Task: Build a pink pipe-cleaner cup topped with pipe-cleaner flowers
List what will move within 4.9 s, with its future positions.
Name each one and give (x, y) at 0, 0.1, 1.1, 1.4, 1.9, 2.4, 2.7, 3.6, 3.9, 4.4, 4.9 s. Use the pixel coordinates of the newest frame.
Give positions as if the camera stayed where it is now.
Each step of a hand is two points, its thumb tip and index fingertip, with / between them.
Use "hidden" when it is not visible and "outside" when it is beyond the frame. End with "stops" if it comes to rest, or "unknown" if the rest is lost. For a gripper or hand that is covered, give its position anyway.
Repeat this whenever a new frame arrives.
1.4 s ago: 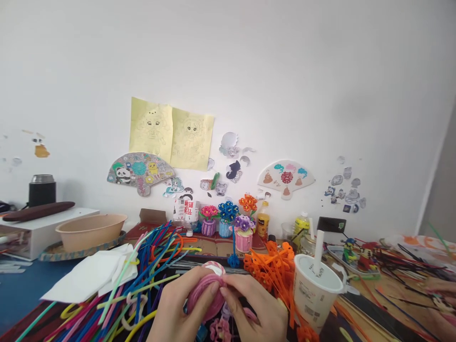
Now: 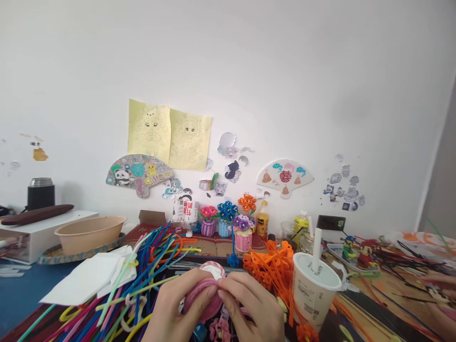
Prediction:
right hand: (225, 294)/(215, 287) (224, 295)/(215, 287) (223, 293)/(220, 289) (224, 293)/(219, 291) (223, 294)/(218, 290) (223, 294)/(217, 292) (220, 298)/(216, 296) (219, 295)/(216, 295) (218, 292)/(216, 293) stops

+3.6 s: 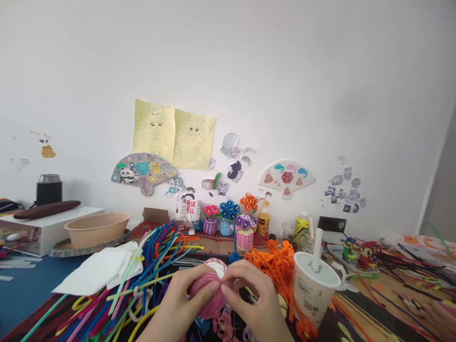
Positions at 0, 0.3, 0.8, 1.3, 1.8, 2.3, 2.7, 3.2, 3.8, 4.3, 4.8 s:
left hand: (224, 284)/(219, 299) (225, 284)/(222, 296) (223, 284)/(220, 296) (224, 284)/(219, 298) (222, 281)/(220, 287) (220, 280)/(221, 280) (219, 279)/(222, 275) (220, 281)/(221, 285) stops

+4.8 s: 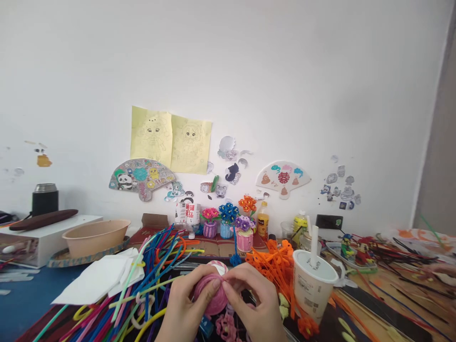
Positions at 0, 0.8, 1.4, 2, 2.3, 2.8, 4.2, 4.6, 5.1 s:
pink pipe-cleaner spiral disc: (211, 294) (211, 294) (211, 294) (218, 293) (223, 298) (221, 299) (223, 288) (229, 292) (233, 293)
left hand: (222, 282)/(223, 284) (222, 282)/(224, 278) (222, 282)/(226, 276) (220, 276)/(219, 279) (224, 280)/(221, 287) (222, 276)/(220, 281) (218, 279)/(221, 262) (223, 284)/(226, 269) (222, 285)/(227, 276)
right hand: (224, 285)/(220, 284) (228, 284)/(220, 281) (228, 284)/(221, 276) (224, 276)/(221, 282) (225, 276)/(220, 279) (222, 278)/(219, 283) (225, 276)/(219, 282) (225, 273)/(218, 275) (229, 272)/(220, 276)

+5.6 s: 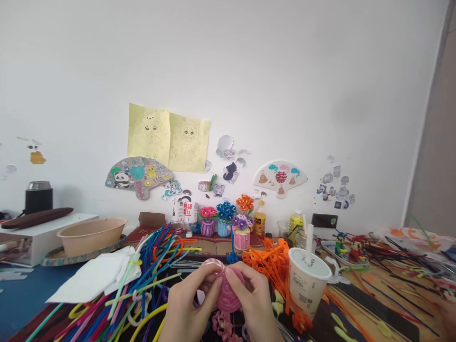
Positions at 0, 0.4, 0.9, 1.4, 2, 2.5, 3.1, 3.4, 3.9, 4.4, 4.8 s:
pink pipe-cleaner spiral disc: (229, 290) (228, 291) (219, 282) (218, 271) (218, 274) (219, 280) (211, 286) (215, 277) (220, 277) (215, 277) (214, 283)
left hand: (222, 284)/(224, 272) (220, 284)/(225, 274) (209, 266)/(212, 265) (218, 272)/(216, 278) (213, 265)/(211, 284) (216, 270)/(216, 280) (218, 277)/(217, 285) (210, 263)/(209, 279) (213, 271)/(207, 262) (215, 274)/(213, 274) (216, 273)/(215, 277)
right hand: (225, 269)/(220, 280) (225, 270)/(218, 273) (224, 271)/(220, 272) (227, 269)/(222, 274) (226, 276)/(220, 282) (229, 267)/(225, 280) (220, 280)/(216, 290) (224, 274)/(220, 281) (231, 273)/(226, 261) (218, 275)/(216, 278) (218, 276)/(216, 284)

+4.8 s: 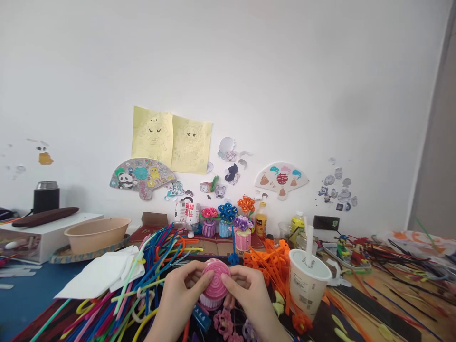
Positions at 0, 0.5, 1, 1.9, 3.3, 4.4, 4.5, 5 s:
pink pipe-cleaner spiral disc: (215, 281) (216, 269) (218, 271) (225, 288) (182, 257) (193, 256) stops
pink and white pipe-cleaner cup with white stuffing: (211, 300) (211, 300) (211, 300) (211, 300) (216, 274) (224, 271) (226, 271) (234, 273)
left hand: (218, 272)/(217, 276) (223, 283)/(217, 283) (218, 275)/(215, 279) (227, 284)/(222, 292) (177, 246)/(179, 240) (191, 253)/(189, 245) (190, 253)/(188, 245) (191, 252)/(185, 242)
right hand: (220, 275)/(218, 283) (219, 281)/(218, 282) (220, 276)/(218, 287) (223, 274)/(221, 280) (214, 290)/(223, 253) (219, 285)/(237, 246) (219, 285)/(232, 249) (221, 278)/(246, 248)

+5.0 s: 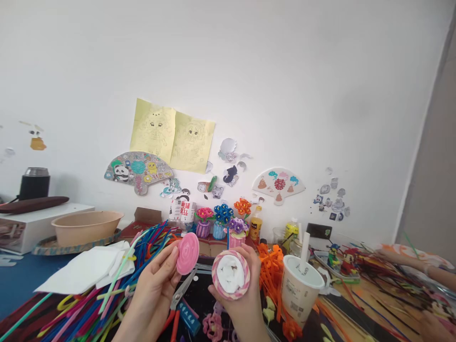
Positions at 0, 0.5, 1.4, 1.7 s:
pink pipe-cleaner spiral disc: (187, 254) (217, 295) stops
pink and white pipe-cleaner cup with white stuffing: (231, 275) (232, 275) (216, 288) (215, 287)
left hand: (186, 250)/(180, 240) (212, 271)/(210, 264) (206, 278)/(205, 266) (205, 275)/(210, 259)
right hand: (215, 280)/(242, 250) (216, 280)/(235, 254) (208, 287)/(227, 264) (196, 308)/(221, 261)

